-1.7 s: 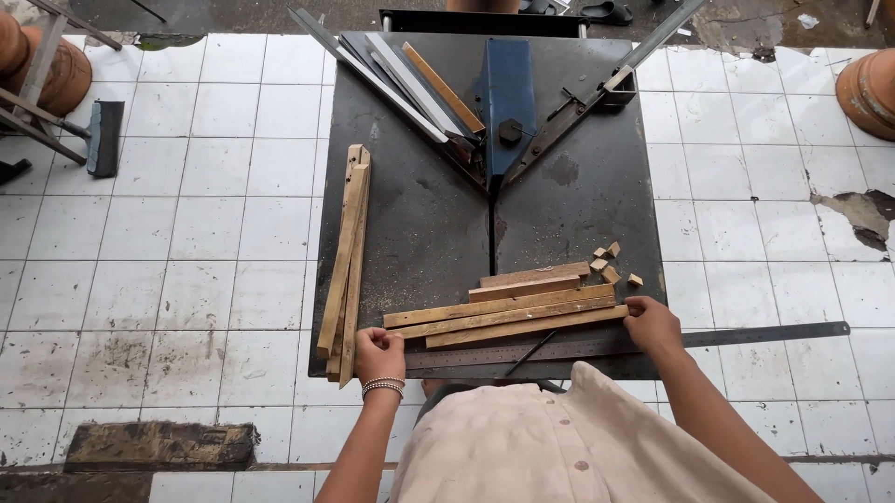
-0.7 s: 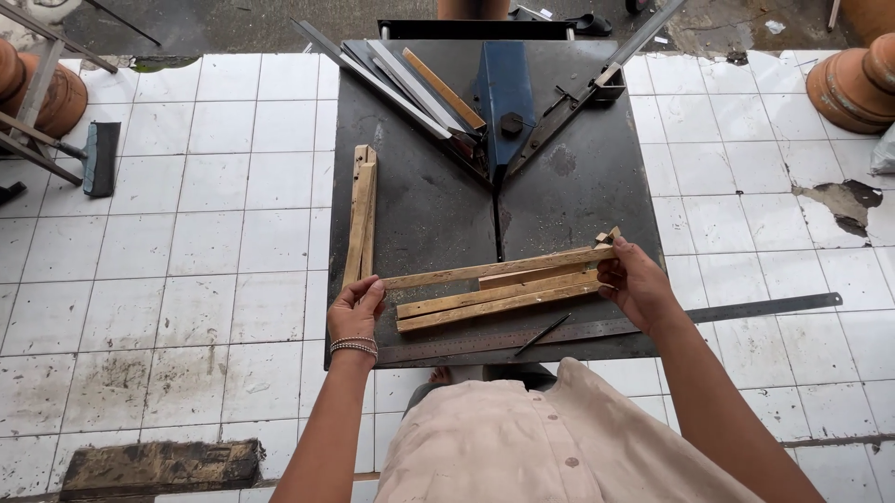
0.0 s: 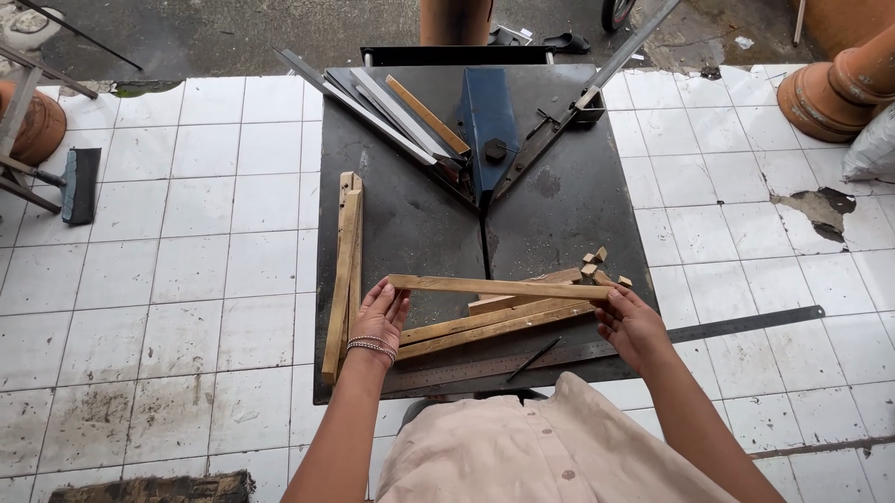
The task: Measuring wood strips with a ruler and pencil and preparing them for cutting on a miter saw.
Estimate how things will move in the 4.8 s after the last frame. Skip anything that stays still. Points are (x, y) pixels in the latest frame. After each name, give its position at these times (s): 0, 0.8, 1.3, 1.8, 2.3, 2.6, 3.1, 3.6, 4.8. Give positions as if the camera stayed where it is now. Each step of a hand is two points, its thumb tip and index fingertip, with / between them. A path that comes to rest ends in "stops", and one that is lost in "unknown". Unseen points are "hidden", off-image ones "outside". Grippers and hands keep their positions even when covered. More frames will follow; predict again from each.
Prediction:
light wooden strip: (501, 288) (337, 278) (316, 279) (328, 277) (327, 280) (327, 280) (326, 280) (323, 276) (445, 186)
left hand: (393, 287)/(390, 281) (297, 370)/(295, 370) (300, 366)/(297, 366) (315, 372)/(310, 372) (315, 375)/(311, 374) (317, 378)/(312, 377) (316, 378)/(312, 377) (307, 380)/(301, 373) (460, 232)/(454, 208)
right hand: (613, 293)/(604, 285) (436, 229)/(424, 237) (466, 262)/(456, 270) (486, 275)/(474, 280) (495, 269)/(482, 275) (499, 271)/(485, 278) (506, 278)/(493, 284) (509, 275)/(492, 282) (514, 228)/(514, 221)

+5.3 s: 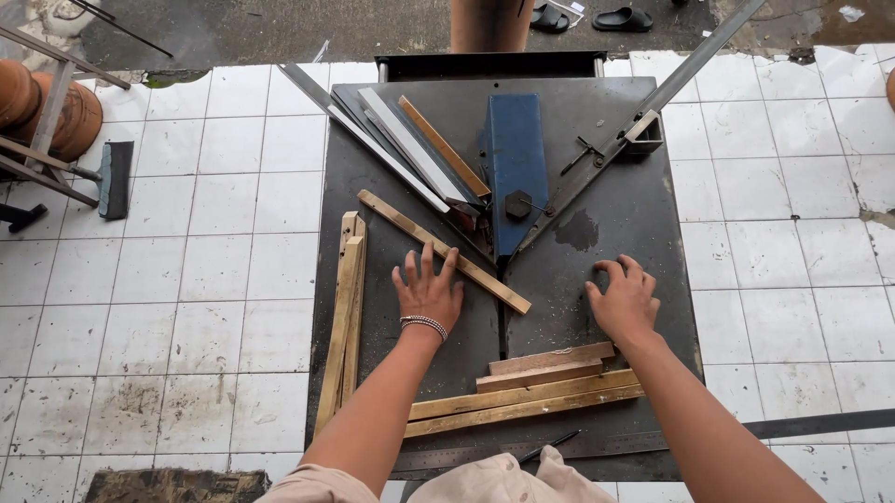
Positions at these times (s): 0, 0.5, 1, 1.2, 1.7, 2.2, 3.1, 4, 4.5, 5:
light wooden strip: (445, 251) (432, 232) (424, 236) (423, 236) (413, 238) (424, 212) stops
left hand: (457, 287)/(454, 250) (445, 246)/(448, 237) (460, 274)/(462, 263) (453, 274)/(461, 264) (453, 277)/(445, 274) (450, 254)/(447, 229) (469, 258)/(457, 240) (471, 264)/(439, 220) (478, 269)/(433, 210) (479, 272)/(436, 219)
right hand: (591, 287)/(601, 268) (585, 293)/(599, 271) (583, 290)/(598, 269) (583, 291)/(596, 269) (579, 287)/(596, 268) (578, 289)/(594, 251) (576, 288)/(593, 252) (576, 288)/(594, 252) (576, 288)/(594, 253) (517, 293)/(530, 279)

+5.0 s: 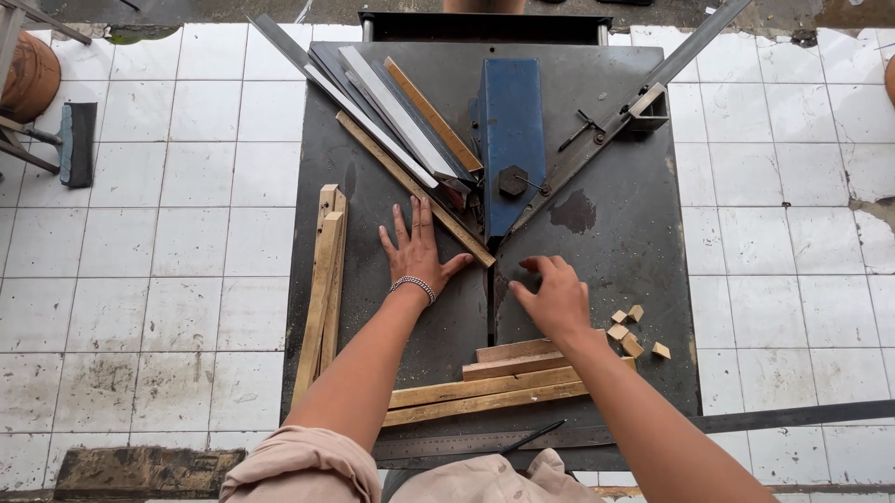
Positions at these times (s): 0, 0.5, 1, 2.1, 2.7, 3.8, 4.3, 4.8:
right hand: (512, 282)/(526, 267) (492, 265)/(498, 265) (496, 269)/(501, 263) (515, 278)/(522, 262) (498, 267)/(503, 263) (567, 266)/(601, 232) stops

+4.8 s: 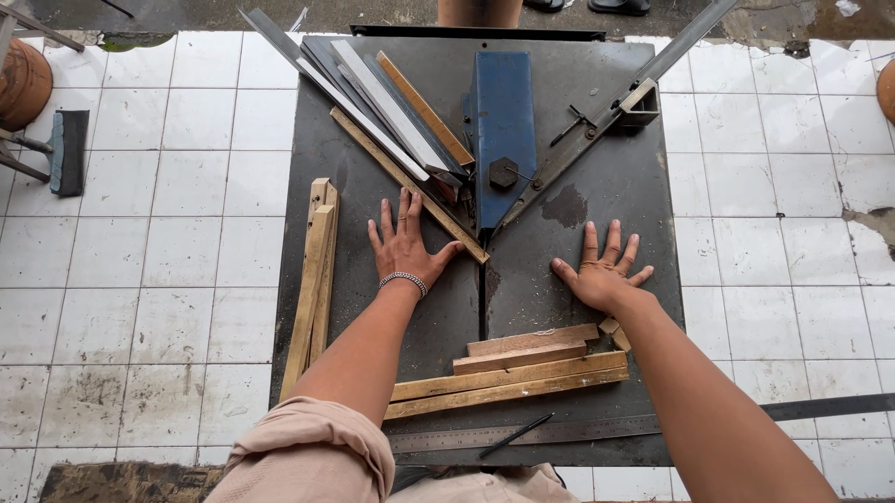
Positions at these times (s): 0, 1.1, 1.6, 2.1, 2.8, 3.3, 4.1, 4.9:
light wooden strip: (408, 184) (409, 191) (409, 188) (410, 184) (412, 191) (405, 224) (513, 261) (577, 221)
left hand: (461, 245)/(418, 193) (463, 253)/(427, 203) (462, 252)/(433, 206) (462, 247)/(433, 202) (462, 254)/(435, 208) (427, 255)/(433, 243) (492, 280)/(461, 275) (434, 263)/(427, 234)
right hand: (556, 259)/(591, 226) (544, 274)/(591, 230) (542, 269)/(591, 225) (543, 268)/(589, 225) (542, 275)/(590, 233) (549, 301)/(564, 277) (755, 281)/(713, 239) (580, 210)/(589, 216)

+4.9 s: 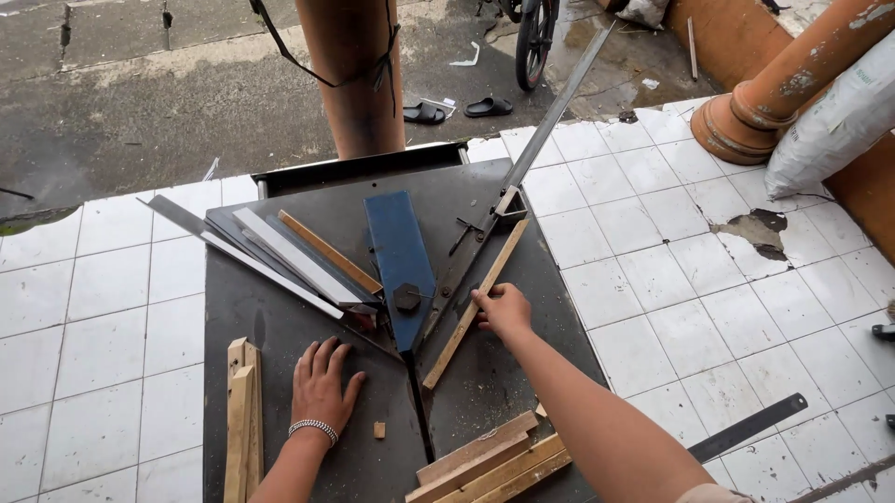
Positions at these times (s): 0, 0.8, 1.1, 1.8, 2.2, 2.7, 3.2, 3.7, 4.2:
light wooden strip: (477, 302) (452, 303) (452, 303) (452, 297) (454, 296) (452, 297) stops
right hand: (475, 293)/(486, 294) (464, 287)/(480, 266) (470, 274)/(483, 254) (446, 298)/(465, 271) (453, 294)/(473, 266) (436, 318)/(466, 277) stops

